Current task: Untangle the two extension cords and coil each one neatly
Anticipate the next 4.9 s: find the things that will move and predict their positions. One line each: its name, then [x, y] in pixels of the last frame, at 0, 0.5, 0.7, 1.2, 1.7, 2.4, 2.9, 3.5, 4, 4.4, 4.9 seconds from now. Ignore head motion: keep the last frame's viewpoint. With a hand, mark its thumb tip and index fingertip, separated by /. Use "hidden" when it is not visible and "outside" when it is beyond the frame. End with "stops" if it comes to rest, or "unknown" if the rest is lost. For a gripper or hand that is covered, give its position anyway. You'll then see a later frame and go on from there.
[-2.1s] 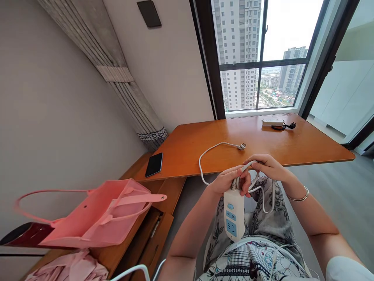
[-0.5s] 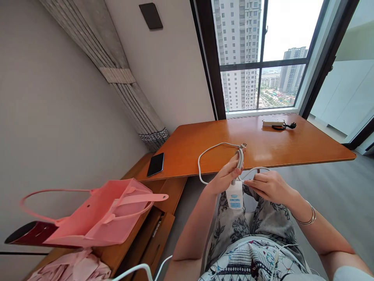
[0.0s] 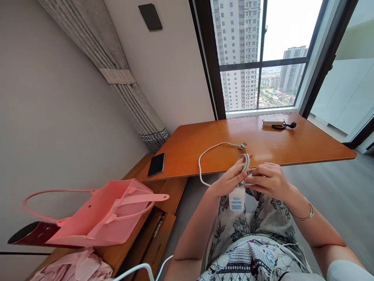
white power strip with blue sockets and white cord: [237, 197] [235, 214] [236, 214] [235, 214] [234, 210] [237, 211] [231, 192] [235, 192] [232, 214] [229, 217] [234, 213]
left hand: [246, 173]/[255, 171] [249, 178]/[250, 189] [251, 185]/[251, 192] [234, 168]/[236, 175] [233, 163]/[237, 176] [231, 161]/[232, 175] [207, 151]/[213, 167] [238, 166]/[245, 170] [246, 177]/[251, 187] [240, 186]/[245, 193] [224, 166]/[229, 173]
right hand: [248, 185]/[245, 181] [245, 190]/[242, 171] [248, 177]/[242, 167] [255, 160]/[245, 158] [254, 159]/[246, 156] [252, 158]/[246, 155] [240, 182]/[232, 181] [246, 185]/[243, 184] [239, 192]/[236, 164] [246, 183]/[237, 175] [255, 163]/[244, 162]

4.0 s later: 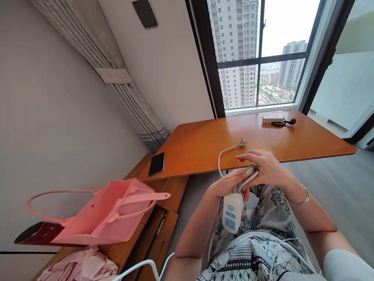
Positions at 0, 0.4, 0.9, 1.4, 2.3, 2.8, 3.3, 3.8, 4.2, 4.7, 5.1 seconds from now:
white power strip with blue sockets and white cord: [232, 211] [229, 214] [234, 210] [238, 208] [235, 185] [235, 187] [232, 209] [233, 218] [234, 210] [240, 195] [244, 199]
left hand: [246, 174]/[251, 184] [239, 184]/[245, 190] [223, 164]/[229, 171] [231, 168]/[232, 172] [217, 160]/[220, 162] [241, 169]/[241, 168] [241, 176]/[252, 177] [233, 180]/[237, 182] [225, 170]/[230, 174] [236, 178]/[243, 171] [232, 163]/[238, 174]
right hand: [239, 189]/[236, 162] [245, 180]/[237, 172] [255, 160]/[244, 160] [252, 159]/[248, 161] [252, 173]/[248, 167] [249, 184]/[242, 185] [243, 185]/[240, 169] [246, 163]/[242, 165] [251, 161]/[245, 162] [250, 153]/[244, 154] [249, 154]/[243, 155]

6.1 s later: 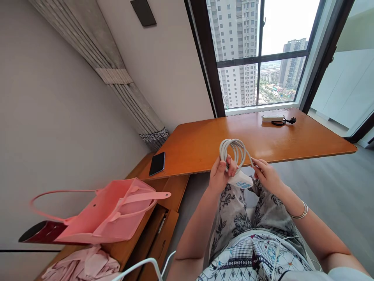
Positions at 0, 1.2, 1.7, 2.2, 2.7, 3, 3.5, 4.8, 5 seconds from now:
white power strip with blue sockets and white cord: [240, 180] [251, 192] [248, 194] [250, 183] [256, 163] [251, 161] [256, 159] [256, 163] [255, 162]
left hand: [224, 161]/[229, 165] [226, 159]/[233, 165] [228, 160]/[236, 167] [207, 150]/[217, 156] [225, 151]/[230, 160] [220, 152]/[227, 160] [233, 159]/[238, 166] [239, 155]/[243, 164] [242, 155]/[246, 161]
right hand: [253, 167]/[248, 159] [247, 174]/[246, 175] [241, 179]/[248, 179] [241, 191]/[242, 171] [257, 166]/[250, 162] [254, 160]/[244, 160] [257, 154]/[253, 155] [255, 162]/[252, 163] [254, 161]/[251, 162]

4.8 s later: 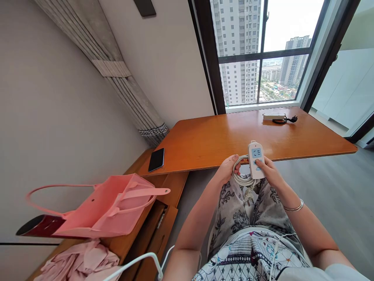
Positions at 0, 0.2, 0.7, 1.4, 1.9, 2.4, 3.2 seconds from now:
white power strip with blue sockets and white cord: [256, 162] [255, 161] [254, 159] [254, 148] [288, 128] [291, 129] [295, 129]
left hand: [240, 153]/[243, 162] [242, 154]/[246, 160] [253, 161]/[252, 156] [253, 148]/[251, 149] [227, 149]/[227, 147] [228, 151]/[228, 151] [229, 152]/[229, 152]
right hand: [255, 160]/[252, 161] [254, 160]/[251, 161] [252, 161]/[252, 158] [259, 154]/[257, 154] [291, 132]/[290, 135] unknown

